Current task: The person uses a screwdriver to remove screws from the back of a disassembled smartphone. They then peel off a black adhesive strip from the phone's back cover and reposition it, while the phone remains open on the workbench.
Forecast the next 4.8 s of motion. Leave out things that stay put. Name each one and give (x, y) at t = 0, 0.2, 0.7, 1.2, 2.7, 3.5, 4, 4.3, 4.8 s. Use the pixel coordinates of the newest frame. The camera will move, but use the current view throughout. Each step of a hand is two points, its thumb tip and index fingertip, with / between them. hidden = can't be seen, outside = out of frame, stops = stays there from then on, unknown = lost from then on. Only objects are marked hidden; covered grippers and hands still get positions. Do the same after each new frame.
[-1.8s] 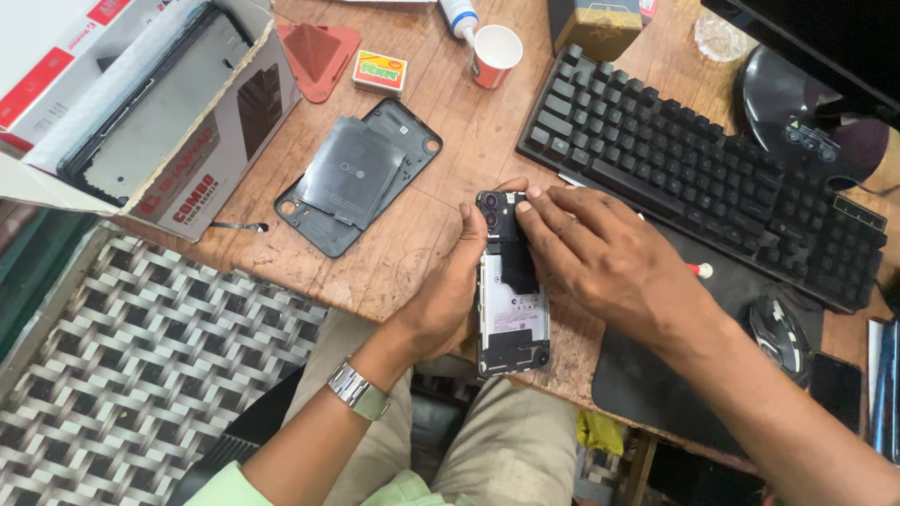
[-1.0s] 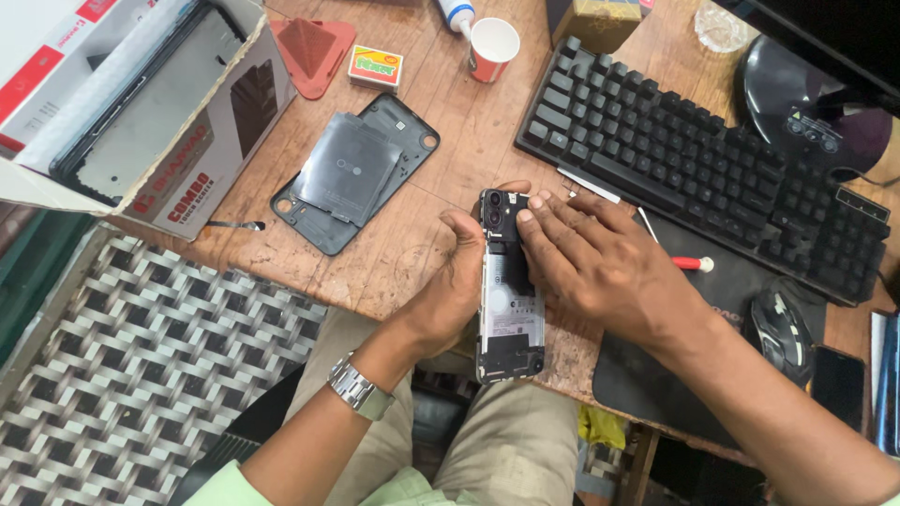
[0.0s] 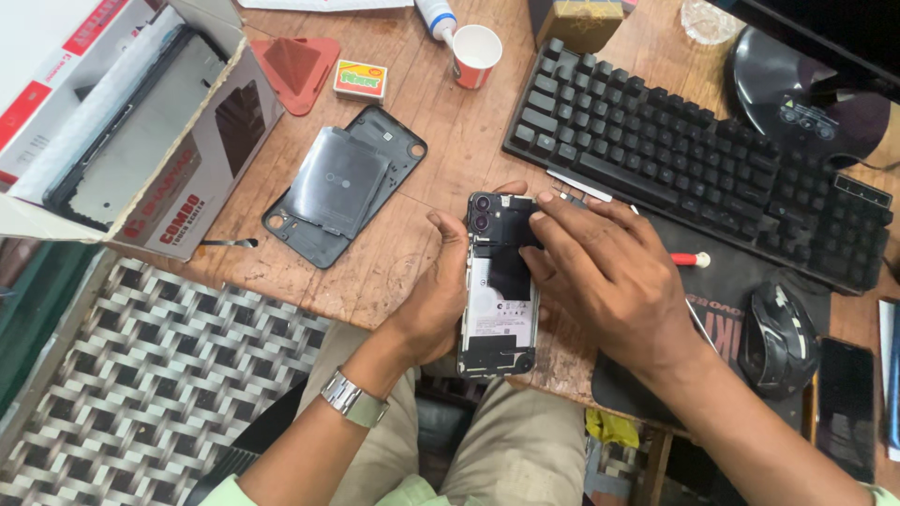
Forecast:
left hand: (438, 208)/(525, 188) (438, 211)/(524, 189) (441, 212)/(527, 189) (441, 210)/(530, 194) (472, 208)/(548, 241) (466, 210)/(517, 187) (464, 203)/(522, 183) (462, 201)/(520, 181) (463, 215)/(504, 177)
right hand: (531, 258)/(540, 217) (533, 258)/(545, 232) (541, 258)/(569, 230) (555, 262)/(574, 214) (566, 274)/(559, 238) (550, 243)/(559, 232) (536, 203)/(541, 196) (535, 205)/(541, 198) (543, 309)/(554, 262)

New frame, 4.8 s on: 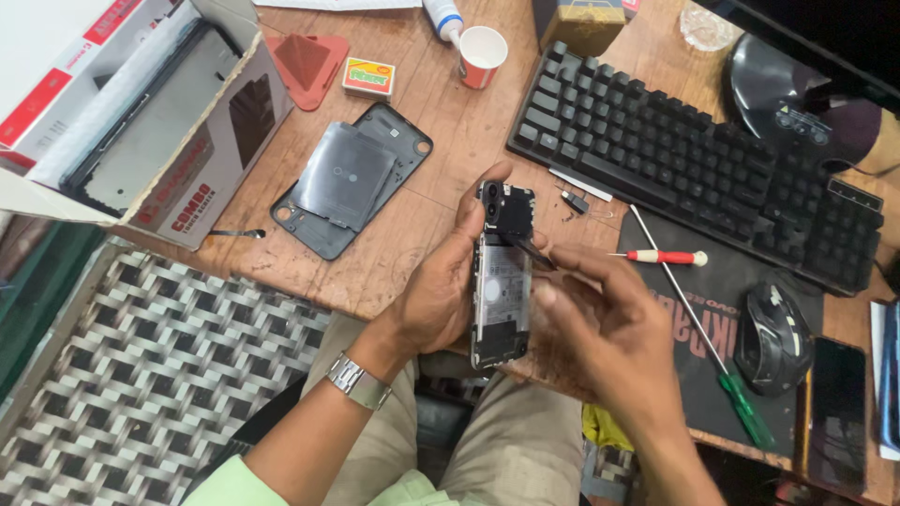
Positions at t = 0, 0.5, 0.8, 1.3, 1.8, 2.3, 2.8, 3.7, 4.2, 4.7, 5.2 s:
opened smartphone with exposed battery: (503, 274) (514, 273) (528, 266) (531, 260) (534, 260) (537, 257) (539, 256) (536, 254) stops
left hand: (467, 205)/(507, 169) (508, 244)/(490, 170) (530, 268)/(494, 161) (522, 266)/(493, 173) (527, 267)/(496, 173) (529, 264)/(497, 168) (529, 263)/(500, 169) (509, 238)/(499, 168) stops
right hand: (544, 297)/(555, 252) (544, 368)/(543, 315) (577, 345)/(562, 309) (581, 318)/(558, 292) (565, 325)/(560, 290) (573, 322)/(565, 287) (574, 321)/(566, 286) (581, 316)/(568, 285) (587, 308)/(569, 281) stops

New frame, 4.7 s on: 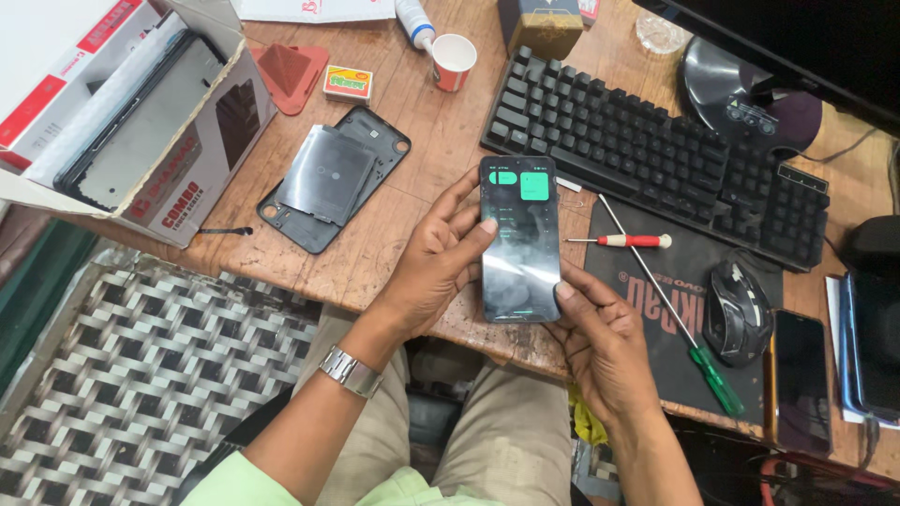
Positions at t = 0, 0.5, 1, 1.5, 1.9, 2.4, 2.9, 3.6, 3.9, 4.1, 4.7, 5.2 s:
opened smartphone with exposed battery: (520, 239) (520, 235) (521, 228) (472, 245) (475, 254) (471, 245) (469, 244) (469, 245) (472, 246) (476, 247) (487, 246) (491, 247)
left hand: (492, 226)/(483, 169) (493, 223)/(483, 163) (494, 222)/(479, 154) (402, 190)/(494, 176) (414, 183)/(507, 184) (407, 177)/(498, 179) (403, 174)/(489, 168) (408, 174)/(472, 153) (413, 173)/(468, 145) (420, 173)/(470, 147) (482, 204)/(470, 146) (482, 204)/(471, 148)
right hand: (566, 290)/(551, 264) (567, 294)/(554, 262) (537, 311)/(558, 262) (466, 346)/(485, 296) (495, 310)/(521, 262) (490, 327)/(502, 273) (491, 331)/(500, 301) (490, 309)/(492, 300) (498, 304)/(501, 301) (502, 302)/(505, 299) (515, 302)/(517, 299) (518, 302)/(519, 302)

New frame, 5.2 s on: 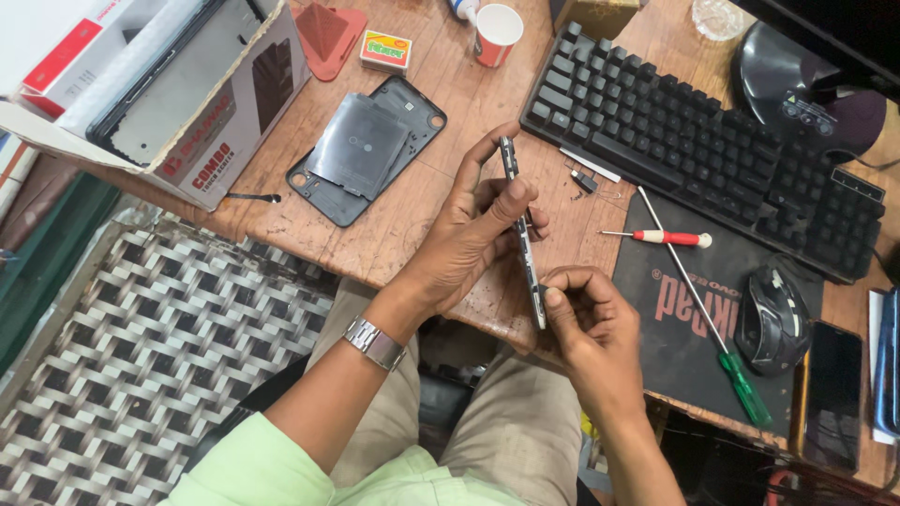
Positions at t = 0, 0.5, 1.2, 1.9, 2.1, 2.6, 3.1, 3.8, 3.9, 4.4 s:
left hand: (521, 188)/(511, 128) (476, 166)/(505, 129) (455, 155)/(518, 132) (464, 154)/(527, 137) (476, 155)/(513, 131) (507, 184)/(520, 146) (541, 194)/(534, 140) (518, 203)/(513, 145) (516, 208)/(507, 146) (508, 208)/(504, 157)
right hand: (546, 292)/(547, 292) (536, 298)/(538, 295) (518, 267)/(542, 226) (519, 266)/(555, 214) (527, 273)/(565, 222) (529, 278)/(562, 231) (528, 277)/(554, 230) (522, 280)/(592, 219) (522, 280)/(588, 217) (519, 279)/(581, 215)

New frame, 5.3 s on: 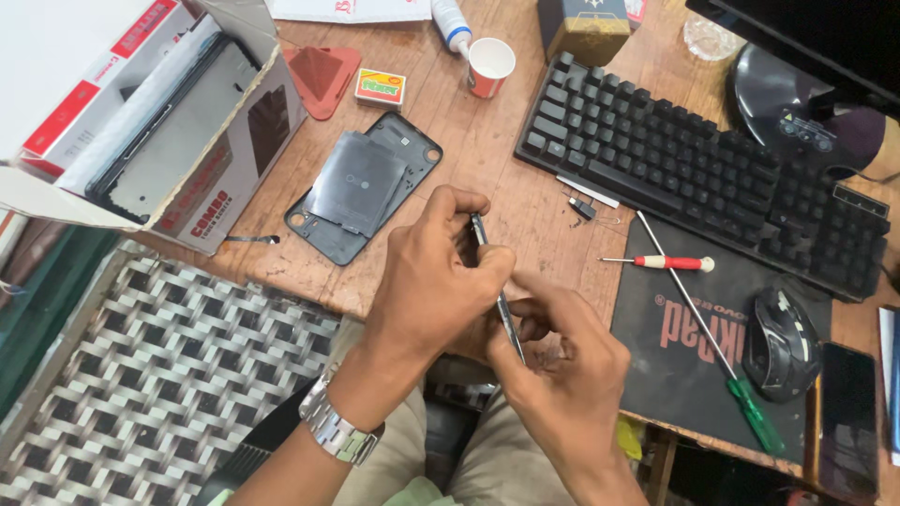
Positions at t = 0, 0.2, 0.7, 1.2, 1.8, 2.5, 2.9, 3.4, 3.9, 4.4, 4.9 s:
opened smartphone with exposed battery: (499, 292) (496, 294) (500, 294) (501, 298) (507, 283) (519, 301) stops
left hand: (493, 246)/(477, 208) (492, 247)/(475, 208) (482, 242)/(476, 215) (487, 223)/(481, 214) (476, 235)/(492, 200) (509, 256)/(511, 207) (513, 265)/(511, 218) (499, 266)/(528, 202) (505, 264)/(549, 192) (497, 272)/(540, 196) (500, 259)/(534, 199)
right hand: (502, 329)/(522, 274) (499, 330)/(510, 289) (502, 328)/(511, 284) (503, 331)/(511, 287) (516, 326)/(524, 286) (542, 319)/(542, 290) (539, 320)/(538, 292) (537, 314)/(539, 287) stops

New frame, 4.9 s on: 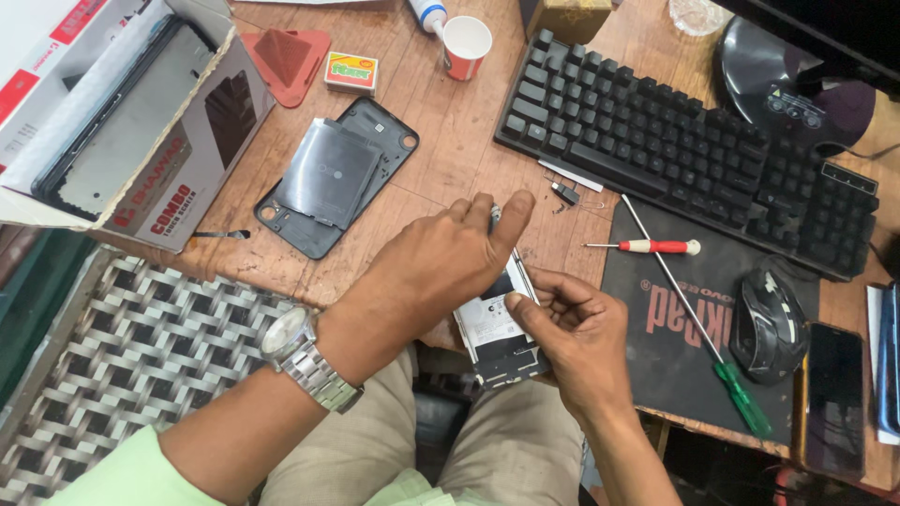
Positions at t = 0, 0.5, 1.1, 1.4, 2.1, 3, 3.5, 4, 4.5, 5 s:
opened smartphone with exposed battery: (495, 298) (491, 279) (495, 278) (498, 273) (500, 271) (488, 256) stops
left hand: (479, 249)/(512, 186) (481, 216)/(462, 153) (496, 262)/(471, 168) (499, 259)/(471, 165) (499, 252)/(459, 162) (485, 235)/(439, 146) (488, 238)/(440, 149) (487, 237)/(443, 148) (488, 236)/(441, 148) (480, 231)/(451, 161)
right hand: (513, 301)/(516, 273) (515, 297)/(517, 274) (518, 302)/(530, 244) (523, 300)/(542, 222) (525, 295)/(538, 228) (504, 331)/(509, 285) (507, 344)/(501, 329) (504, 365)/(485, 339) (505, 369)/(488, 343) (520, 351)/(556, 310)

